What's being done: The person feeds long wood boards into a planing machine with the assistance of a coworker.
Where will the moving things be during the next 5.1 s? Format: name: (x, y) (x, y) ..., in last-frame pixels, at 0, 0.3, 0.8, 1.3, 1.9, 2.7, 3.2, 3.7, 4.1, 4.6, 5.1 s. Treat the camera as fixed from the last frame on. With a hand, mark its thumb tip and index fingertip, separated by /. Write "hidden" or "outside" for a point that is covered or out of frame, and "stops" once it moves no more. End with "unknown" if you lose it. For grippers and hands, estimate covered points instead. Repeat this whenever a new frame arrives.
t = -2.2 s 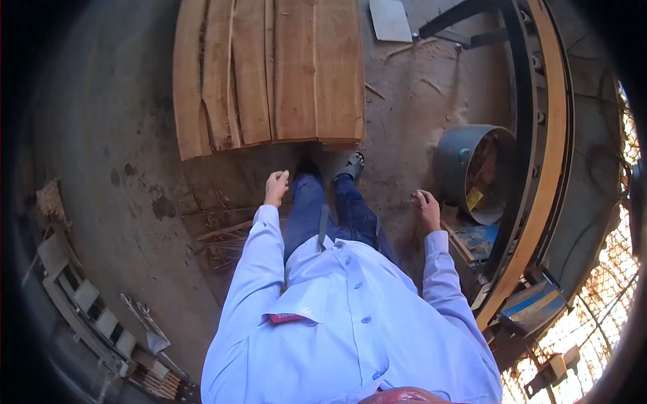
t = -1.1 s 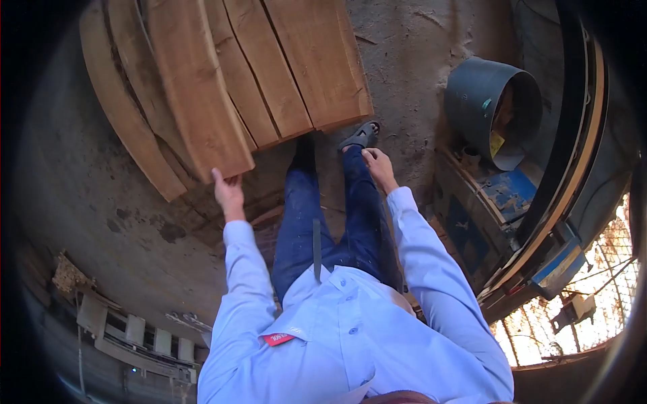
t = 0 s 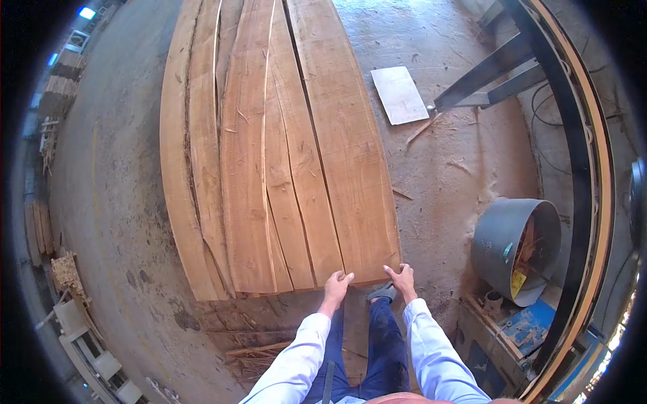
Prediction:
wide long wooden board: (344, 121) (337, 109) (448, 73) outside outside outside hidden hidden hidden hidden (567, 383)
left hand: (352, 274)/(342, 271) (350, 274)/(344, 273) (383, 336)/(395, 321) (416, 311)/(420, 303) outside (470, 356)/(470, 344) (519, 377)/(521, 367) (530, 397)/(531, 392) (541, 388)/(541, 382) (578, 335)/(574, 328) (582, 318)/(577, 312)
right hand: (385, 268)/(403, 266) (386, 280)/(395, 280) (474, 386)/(477, 383) outside outside outside outside outside outside outside outside

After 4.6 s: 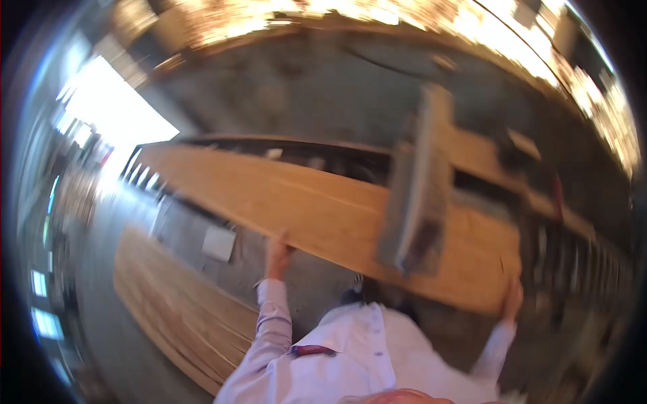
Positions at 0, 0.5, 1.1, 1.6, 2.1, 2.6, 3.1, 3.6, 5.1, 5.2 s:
wide long wooden board: (293, 212) (364, 223) (367, 220) (363, 214) (371, 222) (366, 211) (323, 197) (281, 183) (322, 172) (312, 165)
left hand: (285, 229)/(290, 228) (291, 211)/(294, 212) (308, 210)/(308, 212) (312, 214)/(304, 222) (318, 216)/(318, 222) (319, 216)/(317, 225) (311, 215)/(304, 219) (300, 205)/(279, 209) (253, 175)/(243, 169) (267, 180)/(257, 178)
right hand: (514, 281)/(509, 279) (519, 268)/(520, 267) (514, 270)/(521, 270) (516, 269)/(521, 271) (515, 278)/(522, 278) (517, 275)/(522, 275) (516, 261)/(517, 263) (512, 246)/(512, 250) (457, 218)/(457, 218) (450, 217)/(450, 216)

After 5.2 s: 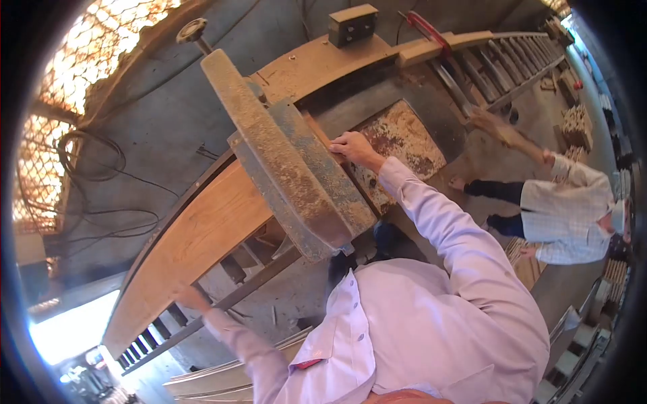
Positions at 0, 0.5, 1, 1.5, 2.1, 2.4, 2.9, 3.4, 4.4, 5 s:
wide long wooden board: (187, 242) (197, 254) (192, 265) hidden hidden hidden hidden hidden (211, 235) (202, 240)
short bark-edged wood piece: (495, 127) (495, 127) (495, 127) (495, 127) (478, 105) (469, 107) (468, 122) (471, 113) (462, 117) (459, 115)
left hand: (182, 279)/(176, 285) (225, 245)/(229, 242) (226, 245)/(223, 239) unknown
right hand: (332, 149)/(332, 145) (393, 166)/(388, 162) (450, 178)/(445, 176) (469, 144)/(469, 140) (454, 107)/(467, 102) (453, 107)/(468, 102) stops

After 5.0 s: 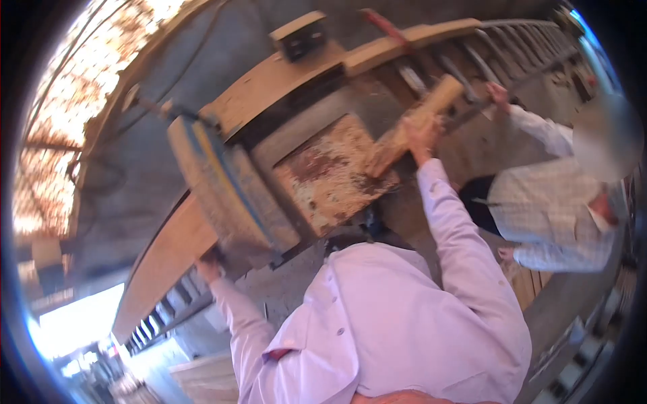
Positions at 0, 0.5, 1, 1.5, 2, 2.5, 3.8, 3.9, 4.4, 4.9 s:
wide long wooden board: (172, 252) (162, 259) (163, 264) (159, 270) (158, 272) stops
short bark-edged wood piece: (414, 125) (412, 125) (414, 125) (414, 125) (414, 125) (414, 125) (414, 125) (412, 126) (414, 121) (343, 151)
thin wood offcut strip: hidden hidden (270, 164) (261, 148) (258, 162) (316, 207) hidden hidden hidden hidden
left hand: (207, 254)/(196, 252) (202, 247)/(206, 244) (213, 242)/(216, 237) (195, 257)/(195, 255) (202, 251)/(201, 250) (191, 277)/(200, 276) (311, 296)/(310, 299) (312, 287)/(314, 290) (333, 291)/(332, 296) (334, 300)/(335, 304)
right hand: (406, 120)/(433, 113) (405, 118)/(433, 110) (335, 144)/(342, 131) (270, 172)/(274, 151) (275, 168)/(275, 161) (340, 210)/(340, 215) (423, 147)/(424, 137) (441, 122)/(446, 118) (446, 94)/(446, 100) (384, 121)/(383, 124)

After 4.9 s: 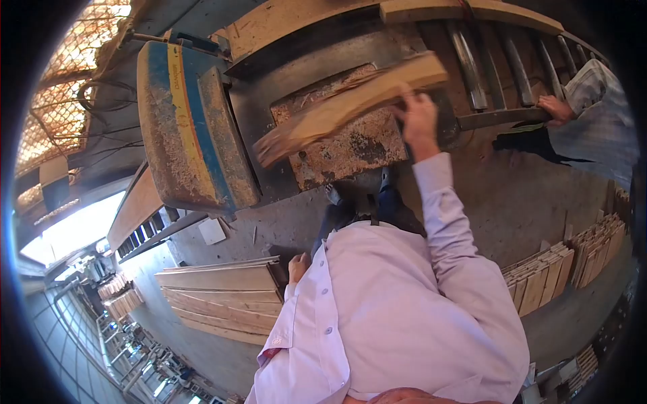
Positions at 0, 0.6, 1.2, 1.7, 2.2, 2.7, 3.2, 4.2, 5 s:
short bark-edged wood piece: (349, 106) (297, 131) (302, 128) (300, 129) (297, 131) (297, 131) (284, 136) (386, 114) (460, 84)
small rough wood offcut: hidden hidden hidden hidden hidden hidden (218, 175) (229, 218) hidden
left hand: (305, 253)/(306, 257) (291, 245)/(293, 248) (277, 240)/(280, 243) (265, 230)/(269, 231) (276, 238)/(281, 241) (206, 213)/(210, 208) (214, 179)/(218, 176) (223, 232)/(228, 229) (261, 220)/(265, 221)
right hand: (405, 86)/(404, 89) (319, 122)/(322, 127) (341, 118)/(343, 130) (349, 109)/(358, 106) (347, 108)/(359, 96) (344, 111)/(356, 102) (347, 112)/(361, 106) (456, 121)/(451, 116) (514, 107)/(521, 105)

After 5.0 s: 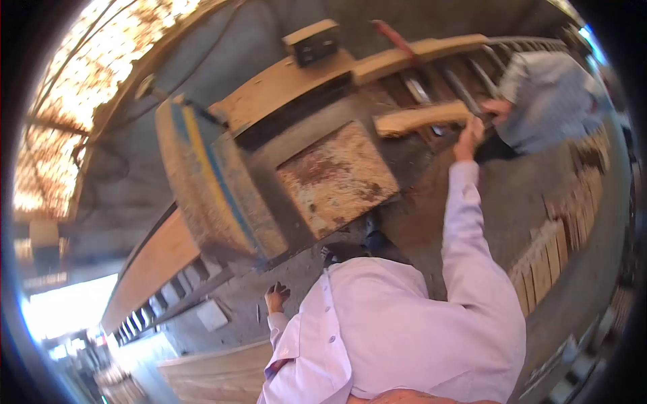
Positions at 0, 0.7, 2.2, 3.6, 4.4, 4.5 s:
wide long wooden board: (152, 265) (152, 264) (252, 172) (174, 241) (193, 222) (193, 223)
left hand: (277, 282)/(280, 283) (196, 259)/(195, 250) (246, 212)/(240, 206) (237, 240)/(231, 234) (198, 251)/(199, 249) (196, 251)/(199, 248)
right hand: (466, 119)/(470, 116) (389, 156)/(393, 148) (396, 158)/(403, 151) (373, 124)/(385, 117) stops

